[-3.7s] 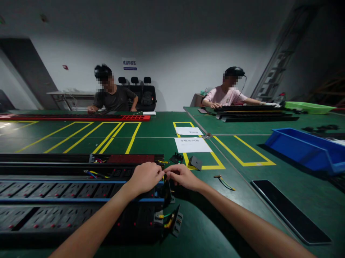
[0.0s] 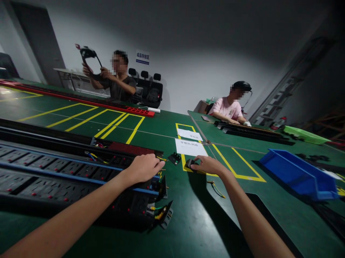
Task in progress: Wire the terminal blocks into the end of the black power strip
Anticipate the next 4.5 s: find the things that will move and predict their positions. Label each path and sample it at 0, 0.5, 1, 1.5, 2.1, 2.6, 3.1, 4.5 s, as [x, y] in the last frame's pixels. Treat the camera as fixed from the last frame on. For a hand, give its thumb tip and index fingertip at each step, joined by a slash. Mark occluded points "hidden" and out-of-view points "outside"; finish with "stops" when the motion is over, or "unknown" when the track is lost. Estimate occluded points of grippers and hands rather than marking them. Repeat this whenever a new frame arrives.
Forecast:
grey square terminal block: [191, 164] [193, 165] [175, 166] [168, 168] [165, 170] [162, 169] stops
short yellow-green wire: [216, 190] [216, 190] [216, 190] [216, 190] hidden hidden hidden [198, 180]
left hand: [164, 162]/[157, 169] [164, 162]/[157, 169] [163, 164]/[157, 170] [163, 166]/[157, 171] [163, 165]/[156, 172] [156, 168]/[157, 173] stops
right hand: [191, 165]/[195, 162] [191, 164]/[189, 162] [171, 166]/[168, 160] [165, 164]/[165, 166] [167, 165]/[165, 170] [169, 172]/[163, 167] [171, 173]/[163, 167] [196, 175]/[193, 173]

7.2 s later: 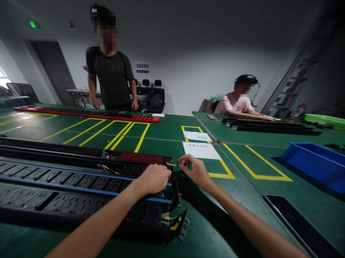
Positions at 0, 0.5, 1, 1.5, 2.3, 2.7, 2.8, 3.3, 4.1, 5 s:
right hand: [182, 165]/[180, 162] [180, 172]/[177, 167] [177, 169]/[177, 165] [179, 168]/[178, 167] [178, 169]/[175, 167] [178, 169]/[175, 167] [178, 169]/[175, 168] [178, 169]/[174, 168] [178, 169]/[174, 168] [176, 168]/[177, 164]

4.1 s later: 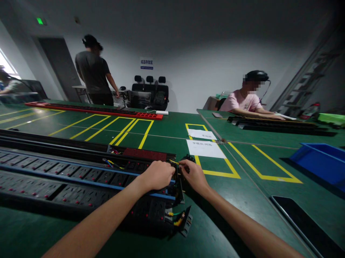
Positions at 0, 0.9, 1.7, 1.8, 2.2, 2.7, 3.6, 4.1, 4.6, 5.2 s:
right hand: [182, 166]/[178, 165] [180, 165]/[180, 162] [180, 165]/[183, 172] stops

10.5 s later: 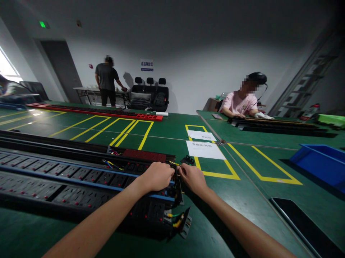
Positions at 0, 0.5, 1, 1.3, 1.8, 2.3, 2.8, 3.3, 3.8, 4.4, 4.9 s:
black terminal block: [188, 161] [188, 161] [188, 161] [188, 161] [191, 161] [188, 162] [183, 163] [183, 166] stops
right hand: [179, 167]/[183, 174] [179, 167]/[182, 174] [191, 157]/[192, 164] [193, 160]/[188, 155] [190, 161]/[189, 155] [193, 161]/[188, 158] [188, 165]/[183, 163] [183, 167]/[181, 164] [181, 167]/[179, 166] stops

